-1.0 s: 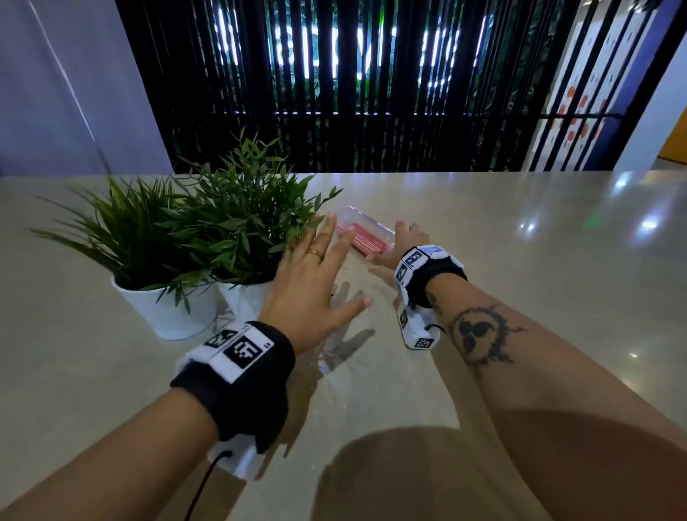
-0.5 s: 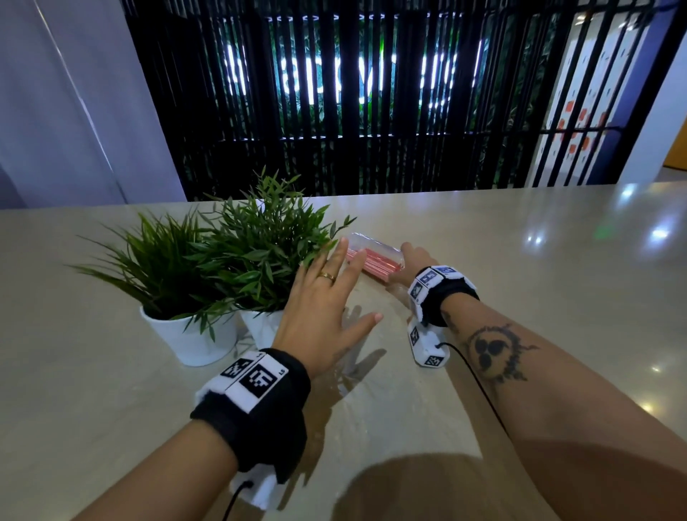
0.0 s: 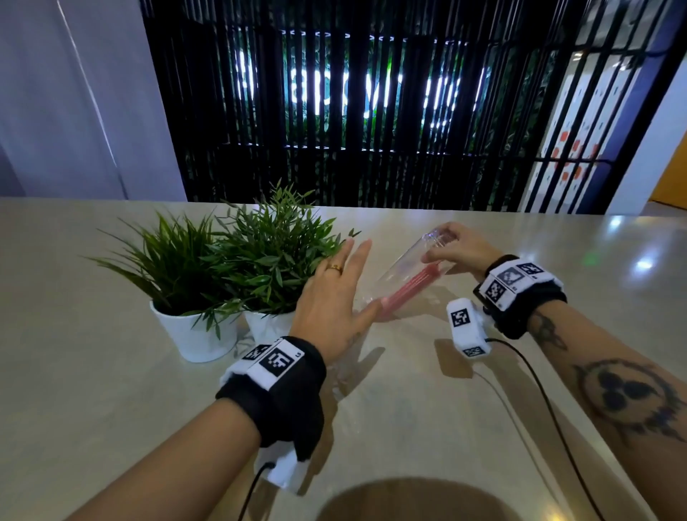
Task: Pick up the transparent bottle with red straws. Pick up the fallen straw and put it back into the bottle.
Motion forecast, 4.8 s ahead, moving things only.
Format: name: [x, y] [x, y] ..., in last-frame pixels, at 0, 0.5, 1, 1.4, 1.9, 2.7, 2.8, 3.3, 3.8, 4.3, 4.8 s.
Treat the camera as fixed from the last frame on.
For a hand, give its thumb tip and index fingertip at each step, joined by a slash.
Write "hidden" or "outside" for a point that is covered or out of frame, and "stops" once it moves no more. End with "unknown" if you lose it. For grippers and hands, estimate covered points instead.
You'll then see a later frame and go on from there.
transparent bottle with red straws: [408, 275] [457, 243] hidden hidden hidden hidden hidden hidden hidden hidden hidden
single red straw: hidden hidden hidden outside outside outside outside [476, 5] outside hidden hidden
left hand: [387, 293]/[367, 234] [431, 277]/[377, 219] [475, 319]/[449, 254] [340, 341]/[339, 281] outside/[219, 421] outside/[259, 451] outside/[266, 428] [367, 363]/[336, 271] [431, 241]/[366, 142] [440, 242]/[381, 142] [490, 224]/[409, 140]
right hand: [420, 257]/[428, 236] [447, 216]/[436, 174] [468, 176]/[416, 135] [431, 293]/[431, 283] outside outside outside [444, 45]/[469, 27] outside outside [503, 81]/[444, 116]

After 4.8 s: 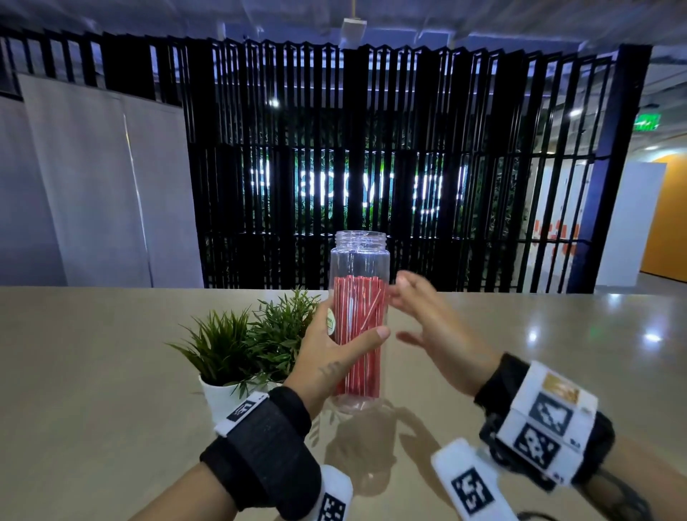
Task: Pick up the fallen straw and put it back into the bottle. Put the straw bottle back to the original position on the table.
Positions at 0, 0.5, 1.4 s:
transparent bottle with red straws: [359, 320] [383, 352] [386, 384]
left hand: [397, 332]/[368, 287] [388, 335]/[381, 315] [380, 389]/[365, 353]
right hand: [397, 276]/[389, 269] [403, 344]/[385, 323] [392, 394]/[394, 373]

